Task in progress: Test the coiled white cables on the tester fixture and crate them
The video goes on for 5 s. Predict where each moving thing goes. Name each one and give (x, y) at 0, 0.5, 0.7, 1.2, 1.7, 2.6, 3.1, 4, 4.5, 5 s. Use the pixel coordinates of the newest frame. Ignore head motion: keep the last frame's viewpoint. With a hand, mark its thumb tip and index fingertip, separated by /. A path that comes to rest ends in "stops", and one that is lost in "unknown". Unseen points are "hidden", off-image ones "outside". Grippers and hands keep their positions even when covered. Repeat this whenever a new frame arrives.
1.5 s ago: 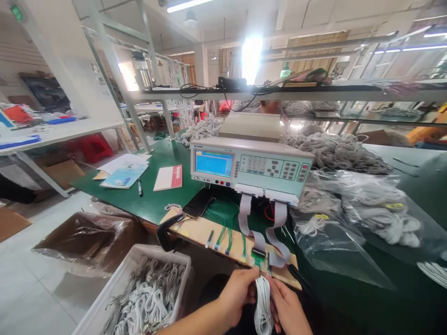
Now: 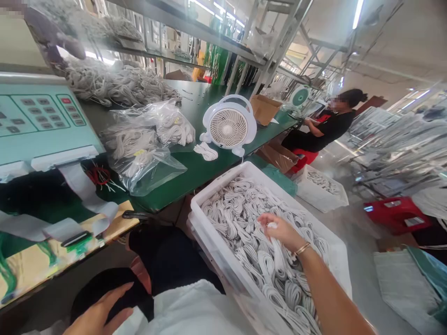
coiled white cable: hidden (227, 236) (157, 276) (106, 262) (104, 264) (98, 259) (104, 259) (97, 255) (94, 258) (97, 264)
coiled white cable: (272, 229) (244, 243) (179, 277) (136, 284) (125, 275) (120, 274) (123, 271) (121, 264) (118, 259) (125, 275)
right hand: (262, 234)/(252, 226) (234, 224)/(228, 217) (172, 247)/(161, 238) (113, 258)/(108, 262) (101, 244)/(97, 247) (97, 243)/(95, 240) (101, 246)/(100, 244) (87, 241)/(84, 247) (83, 246)/(87, 248) (93, 248)/(96, 252)

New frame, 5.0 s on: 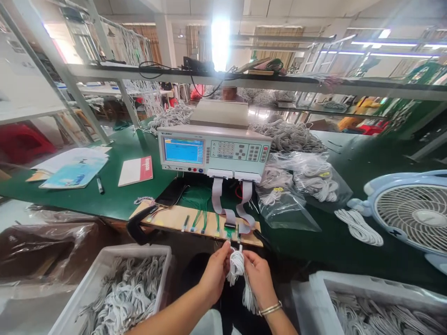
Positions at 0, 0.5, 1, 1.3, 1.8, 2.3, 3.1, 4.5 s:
coiled white cable: (236, 264) (236, 262) (241, 259) (240, 258) (197, 281) hidden hidden hidden
coiled white cable: (249, 296) (239, 289) hidden hidden hidden (223, 281) (242, 272) (235, 263)
left hand: (227, 243)/(234, 252) (227, 240)/(234, 248) (229, 238)/(235, 243) (228, 236)/(236, 242) (204, 291)/(205, 276) (228, 267)/(231, 277) (235, 260)/(239, 265) (228, 234)/(234, 243)
right hand: (240, 251)/(235, 253) (239, 245)/(233, 247) (240, 246)/(235, 249) (238, 245)/(234, 251) (219, 263)/(218, 278) (222, 288)/(218, 286) (241, 251)/(237, 251) (234, 241)/(230, 244)

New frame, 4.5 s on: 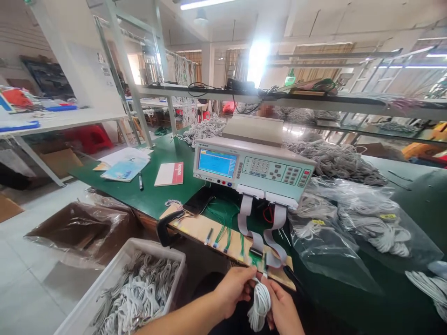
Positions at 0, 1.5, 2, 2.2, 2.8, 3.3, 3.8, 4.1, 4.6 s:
coiled white cable: hidden hidden (261, 330) (251, 314) (258, 326) (261, 316) (261, 308) stops
left hand: (254, 266)/(260, 278) outside (265, 331)/(259, 309) (260, 318)/(252, 283) (256, 298)/(251, 303) (257, 289)/(252, 294) (255, 279)/(249, 286) (257, 281)/(251, 288) (255, 280)/(250, 290)

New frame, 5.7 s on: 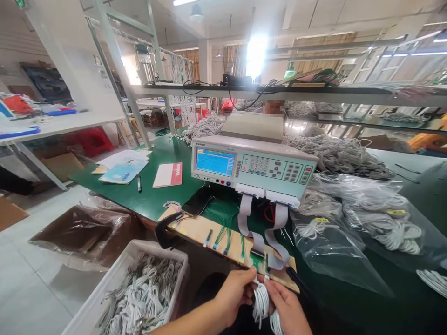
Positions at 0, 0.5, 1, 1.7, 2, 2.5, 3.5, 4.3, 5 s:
coiled white cable: (261, 302) (240, 313) hidden hidden hidden hidden hidden hidden hidden
coiled white cable: (275, 320) outside (226, 302) (255, 324) (272, 329) (269, 317) (265, 317) (261, 306) hidden
left hand: (254, 267)/(263, 280) (255, 332)/(251, 299) (218, 304)/(217, 327) outside/(261, 309) outside/(270, 317) (256, 289)/(257, 289) (258, 283)/(251, 290) (255, 266)/(262, 280) unknown
right hand: (264, 279)/(256, 281) (243, 313)/(239, 318) (199, 332)/(193, 324) (269, 313)/(262, 309) (276, 307)/(273, 312) (268, 291)/(266, 292) (270, 295)/(266, 293) (262, 279)/(256, 281) outside

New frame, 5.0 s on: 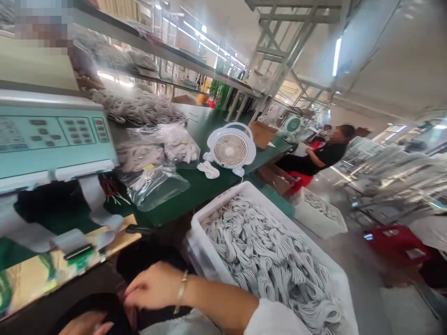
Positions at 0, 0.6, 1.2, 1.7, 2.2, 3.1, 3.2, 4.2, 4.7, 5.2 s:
coiled white cable: hidden hidden outside (82, 316) (105, 302) (112, 279) (116, 282) (100, 289) (98, 284) hidden
coiled white cable: hidden hidden (198, 302) (164, 303) (136, 304) (130, 299) (152, 284) (123, 283) hidden hidden
right hand: (137, 285)/(136, 283) (261, 235)/(262, 230) (167, 307)/(156, 291) (95, 289)/(81, 276) (103, 278)/(103, 272) (95, 262)/(94, 261) (98, 271)/(98, 257) (93, 257)/(105, 267) (86, 257)/(96, 265) outside

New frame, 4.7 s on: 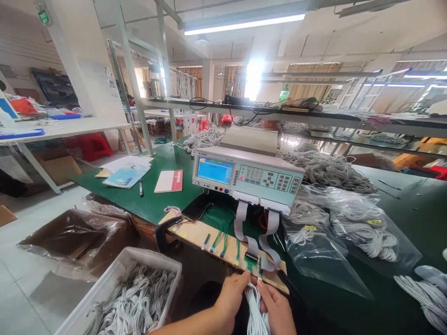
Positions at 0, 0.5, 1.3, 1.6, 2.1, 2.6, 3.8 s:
coiled white cable: hidden hidden (258, 316) (234, 317) (250, 320) (254, 323) (254, 308)
right hand: (258, 280)/(254, 292) (225, 316)/(219, 325) (253, 320)/(259, 309) (245, 324)/(246, 323) (256, 300)/(252, 295) (262, 309)/(260, 299) (262, 295)/(256, 288)

